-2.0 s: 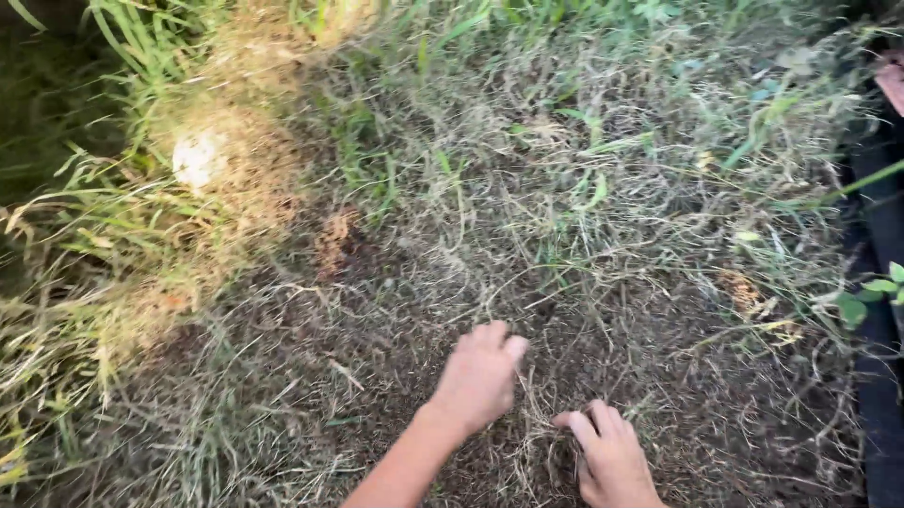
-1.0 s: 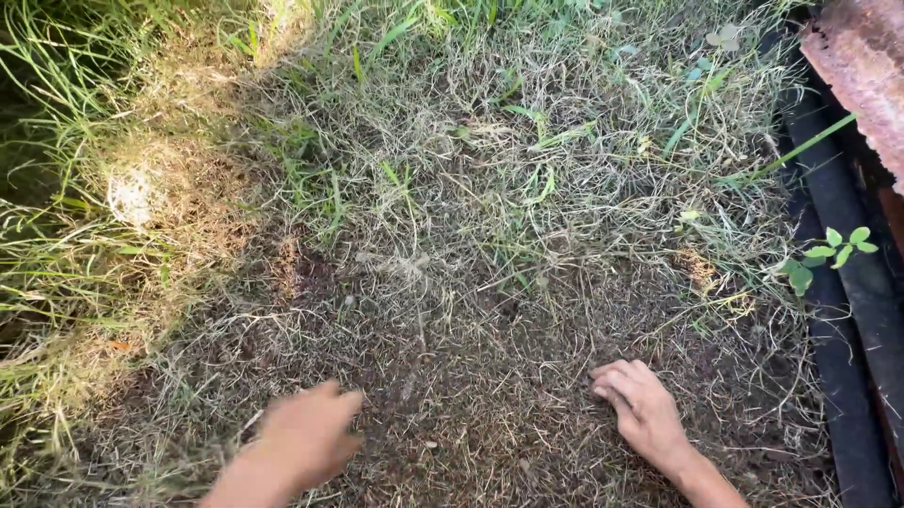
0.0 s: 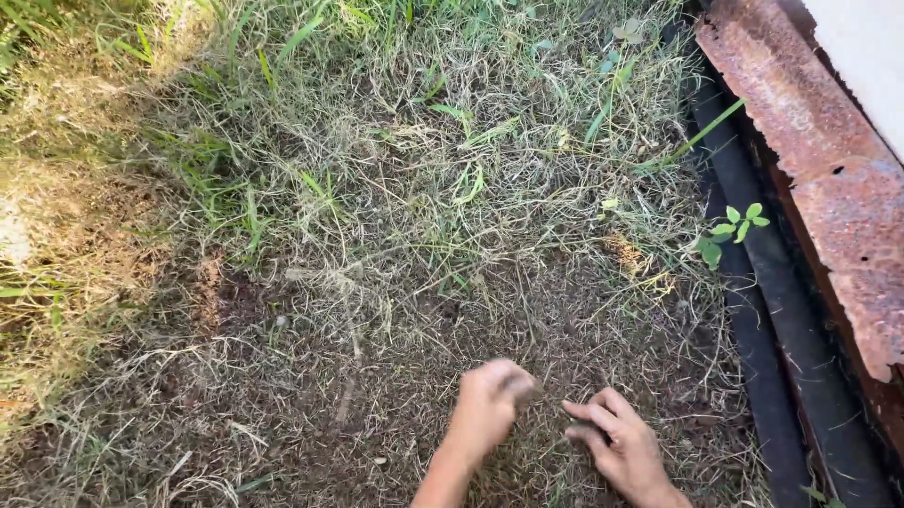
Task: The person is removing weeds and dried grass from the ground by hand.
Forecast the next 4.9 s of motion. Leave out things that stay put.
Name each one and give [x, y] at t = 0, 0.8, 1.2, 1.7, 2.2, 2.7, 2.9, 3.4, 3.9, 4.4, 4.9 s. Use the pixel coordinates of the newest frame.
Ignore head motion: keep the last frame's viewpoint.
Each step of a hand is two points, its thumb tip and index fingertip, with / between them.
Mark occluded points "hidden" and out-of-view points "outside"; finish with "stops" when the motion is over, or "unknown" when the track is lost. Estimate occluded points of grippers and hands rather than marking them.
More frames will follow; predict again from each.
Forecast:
long stringy weed with roots: hidden hidden hidden hidden hidden hidden hidden hidden [555, 280] [549, 290] [578, 266]
left hand: [523, 379]/[531, 376] [531, 374]/[531, 373] [528, 374]/[530, 371] [527, 372]/[531, 370] [526, 374]/[531, 375] [523, 374]/[526, 367] [510, 367]/[518, 358] [506, 359]/[507, 354] [521, 309]/[513, 288] [538, 312]/[535, 316] [554, 265]/[547, 254]
right hand: [570, 430]/[564, 402] [610, 380]/[604, 350] [637, 372]/[636, 365] [615, 381]/[618, 360] [638, 360]/[632, 368] [509, 352]/[503, 356] [499, 356]/[494, 355] [544, 298]/[549, 298] [580, 302]/[576, 298] [556, 268]/[551, 268] [599, 261]/[584, 256]

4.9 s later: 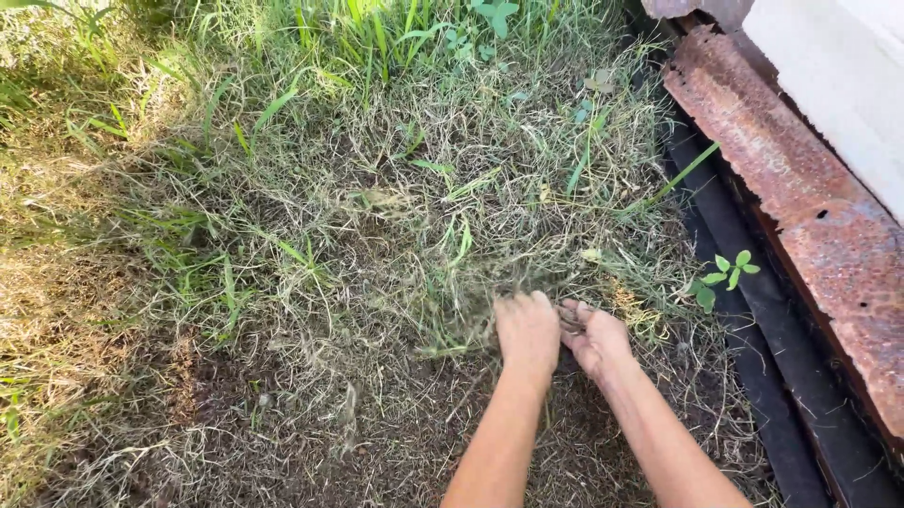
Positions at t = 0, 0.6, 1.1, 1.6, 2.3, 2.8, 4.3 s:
long stringy weed with roots: [562, 313] [549, 311] [609, 426] [428, 463] outside outside outside
left hand: [537, 317]/[529, 305] [544, 345]/[544, 344] [601, 487]/[599, 466] outside outside unknown
right hand: [582, 307]/[567, 302] [554, 310]/[544, 302] [606, 433]/[596, 423] [414, 442]/[391, 463] outside unknown

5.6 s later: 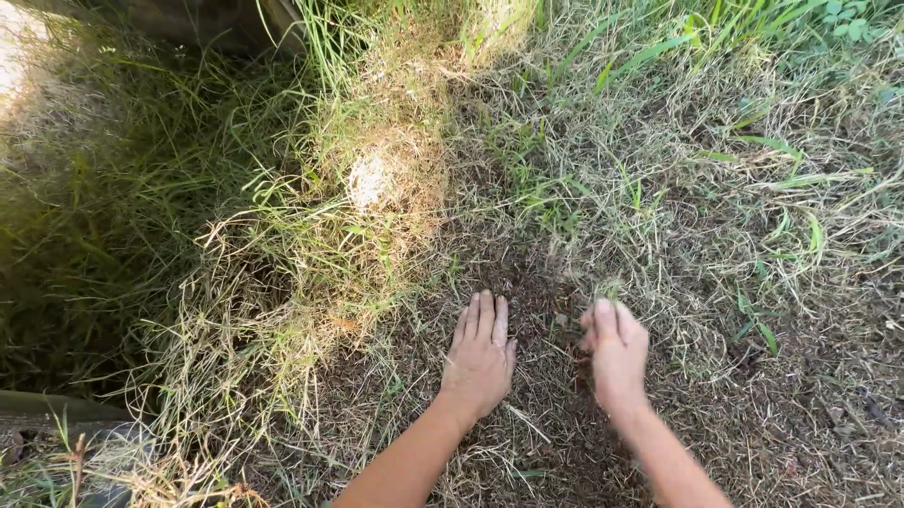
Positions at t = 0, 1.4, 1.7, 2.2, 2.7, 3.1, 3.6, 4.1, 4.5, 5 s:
small green grass sprig: hidden hidden hidden hidden hidden [599, 273] [584, 250] [647, 361] [651, 295] [646, 291]
left hand: [513, 340]/[497, 298] [512, 343]/[499, 297] [513, 345]/[499, 297] [525, 324]/[513, 312] [562, 316]/[548, 291] [595, 292]/[586, 271] [583, 265]/[573, 257] [615, 363]/[620, 359] [546, 256]/[541, 238] [535, 257]/[532, 256]
right hand: [598, 295]/[583, 311] [562, 257]/[583, 264] [579, 261]/[589, 272] [590, 269]/[596, 270] [595, 283]/[600, 290] [596, 282]/[591, 279] [578, 255]/[576, 267] [639, 367]/[622, 367] [644, 293]/[625, 289] [640, 298]/[624, 296]

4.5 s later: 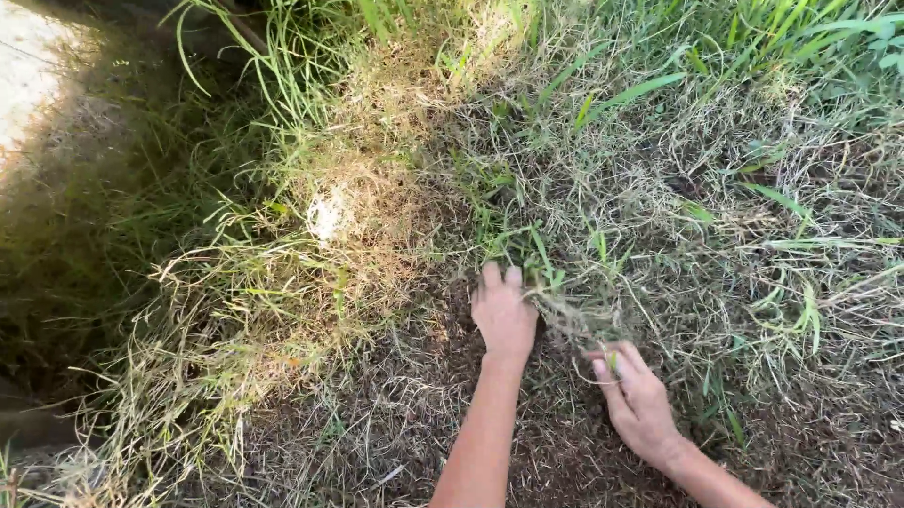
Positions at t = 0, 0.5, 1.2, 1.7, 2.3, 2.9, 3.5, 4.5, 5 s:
bunch of dried and green grass: hidden hidden [453, 243] [462, 263] [354, 355] [389, 295] [401, 283] [388, 287] [316, 306]
small green grass sprig: [610, 361] [610, 354] [605, 359] [602, 357] [599, 356] [593, 353] stops
left hand: [514, 298]/[510, 279] [504, 297]/[502, 296] [482, 292]/[462, 260] [473, 265]/[472, 259] [383, 347]/[388, 346] [401, 300]/[404, 293] [418, 293]/[423, 302] [395, 311]/[386, 290] [360, 294]/[373, 303]

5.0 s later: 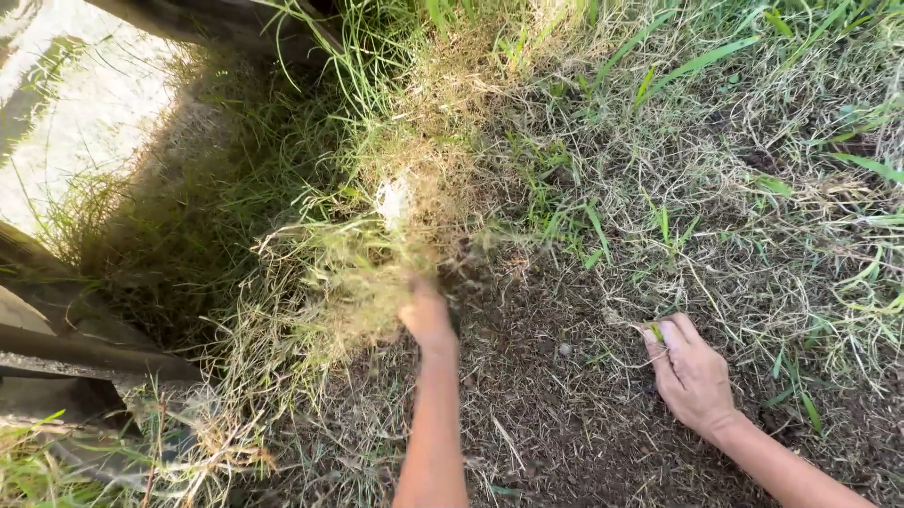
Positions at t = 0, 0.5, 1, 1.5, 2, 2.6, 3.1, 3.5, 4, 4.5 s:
bunch of dried and green grass: [384, 282] [371, 352] [439, 365] [374, 309] [338, 339] [362, 330] [382, 304] [383, 291] [373, 380] [458, 338]
small green grass sprig: [654, 330] [657, 333] [672, 331] [668, 332] [664, 329] [668, 333] [660, 328] [664, 330] stops
left hand: [422, 272]/[435, 281] [355, 378]/[384, 384] [481, 349]/[489, 353] [380, 338]/[356, 316] [359, 343]/[363, 338] [381, 333]/[368, 330] [386, 316]/[401, 315] [417, 315]/[409, 299] [402, 360]/[403, 346] [443, 332]/[431, 335]

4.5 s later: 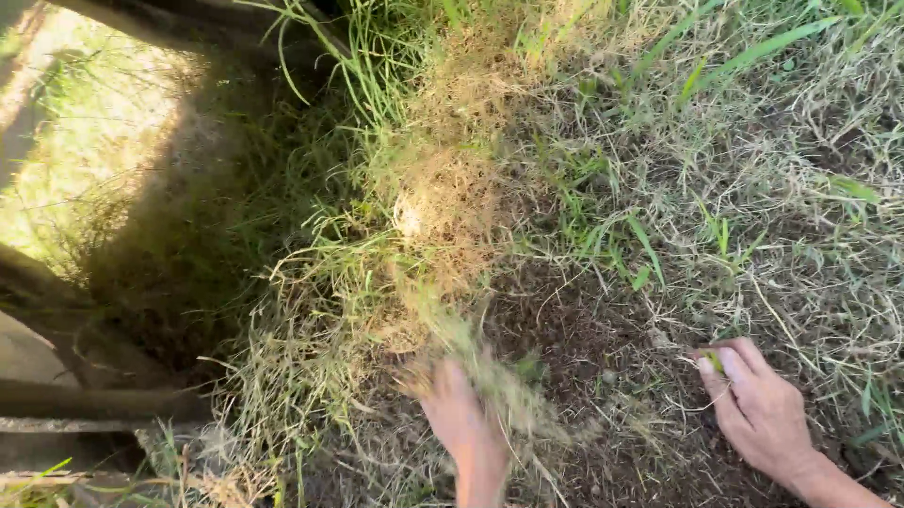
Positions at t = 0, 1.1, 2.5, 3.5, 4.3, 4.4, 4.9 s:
bunch of dried and green grass: [480, 370] [535, 403] [550, 372] [545, 378] [544, 374] [546, 372] [551, 369]
tuft of green grass blades: [725, 243] [725, 243] [691, 249] [691, 250] [671, 231] [685, 224] [709, 237]
left hand: [465, 364]/[452, 366] [539, 401]/[547, 403] [577, 356]/[593, 382] [575, 360]/[590, 383] [578, 356]/[594, 381] [579, 356]/[594, 380] [586, 353]/[599, 366]
right hand: [703, 369]/[703, 353] [705, 374]/[707, 361] [691, 265]/[692, 299] [659, 298]/[704, 276] [665, 256]/[663, 230] [668, 254]/[670, 232] [701, 261]/[697, 261]

